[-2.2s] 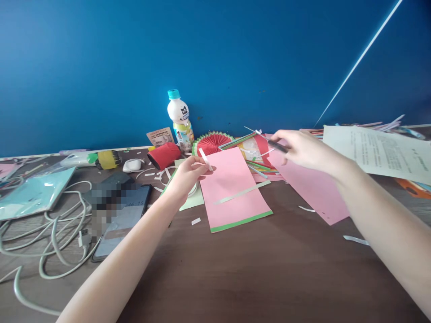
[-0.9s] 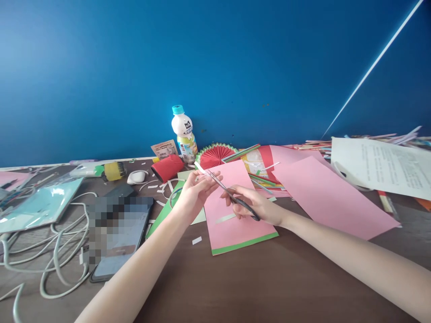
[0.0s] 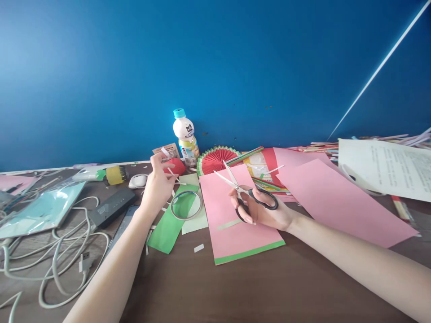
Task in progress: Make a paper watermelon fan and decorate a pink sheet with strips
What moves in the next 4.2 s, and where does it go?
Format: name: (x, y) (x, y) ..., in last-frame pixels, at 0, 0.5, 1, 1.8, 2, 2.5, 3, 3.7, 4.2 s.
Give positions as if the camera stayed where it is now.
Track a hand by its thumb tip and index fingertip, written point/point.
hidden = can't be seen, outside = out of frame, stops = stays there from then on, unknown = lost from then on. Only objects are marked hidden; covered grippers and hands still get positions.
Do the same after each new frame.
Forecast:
black-handled scissors: (239, 189) (238, 192) (236, 205) (236, 207) (236, 207) (235, 207) stops
short white tape strip: (169, 159) (179, 158) (213, 175) (216, 180) (215, 180) (214, 180) (212, 179) stops
left hand: (179, 177)/(167, 157) (190, 172)/(184, 165) (219, 185)/(217, 185) (220, 192)/(221, 192) (220, 192)/(221, 191) (216, 187)/(217, 191) (210, 181)/(213, 193) (205, 178)/(206, 183) (204, 177)/(206, 182)
right hand: (251, 189)/(235, 198) (247, 198)/(232, 201) (235, 221)/(228, 208) (233, 225)/(226, 207) (233, 225)/(226, 208) (233, 225)/(226, 210) (233, 226)/(226, 212) (232, 228)/(226, 214) (231, 226)/(226, 216)

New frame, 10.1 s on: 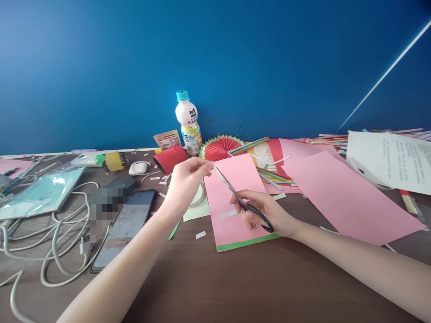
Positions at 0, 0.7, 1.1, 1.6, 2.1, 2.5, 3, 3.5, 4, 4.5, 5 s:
short white tape strip: (218, 171) (216, 170) (215, 169) (215, 169) (217, 170) (216, 170) (217, 170) (210, 165) (213, 168) (211, 163) (213, 164)
left hand: (213, 163)/(213, 169) (212, 164)/(211, 170) (212, 164)/(210, 170) (211, 164)/(209, 171) (213, 163)/(212, 167) (213, 163)/(212, 168) (213, 163)/(213, 166) (206, 157)/(205, 164) (208, 160)/(207, 167) (218, 172)/(207, 162) (218, 173)/(209, 163)

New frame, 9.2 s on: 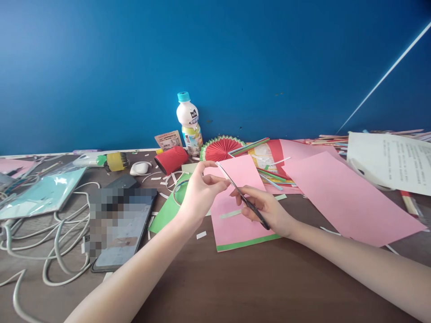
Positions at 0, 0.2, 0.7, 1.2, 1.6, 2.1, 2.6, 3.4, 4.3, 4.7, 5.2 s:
short white tape strip: (223, 171) (223, 171) (223, 171) (222, 170) (221, 170) (219, 170) (219, 171) (216, 171) (215, 170) (213, 168) (212, 168)
left hand: (228, 183)/(219, 168) (227, 182)/(219, 166) (228, 182)/(220, 166) (226, 181)/(220, 166) (226, 180)/(219, 167) (225, 179)/(216, 167) (220, 171)/(216, 168) (216, 172)/(212, 172) (217, 173)/(210, 176) (214, 167)/(213, 175) (213, 165)/(212, 177)

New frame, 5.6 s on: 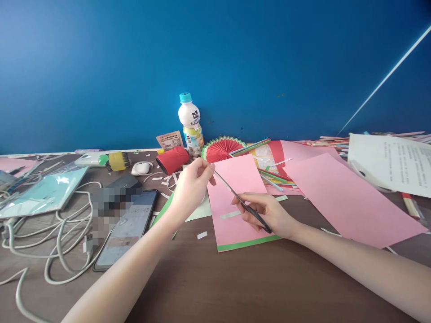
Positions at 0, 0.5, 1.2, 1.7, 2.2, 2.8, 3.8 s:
black-handled scissors: (242, 201) (241, 200) (242, 200) (240, 200) (240, 200) (256, 180) (253, 187)
short white tape strip: (213, 168) (214, 168) (215, 167) (211, 167) (211, 168) (228, 181) (238, 191)
left hand: (214, 165)/(213, 177) (213, 165)/(213, 175) (214, 164)/(214, 172) (210, 162)/(210, 170) (208, 160)/(208, 168) (233, 187)/(224, 176) (236, 200)/(236, 186)
right hand: (239, 216)/(233, 208) (239, 214)/(234, 207) (241, 213)/(234, 207) (239, 214)/(235, 208) (240, 215)/(234, 208) (245, 194)/(251, 189) (241, 202)/(249, 192)

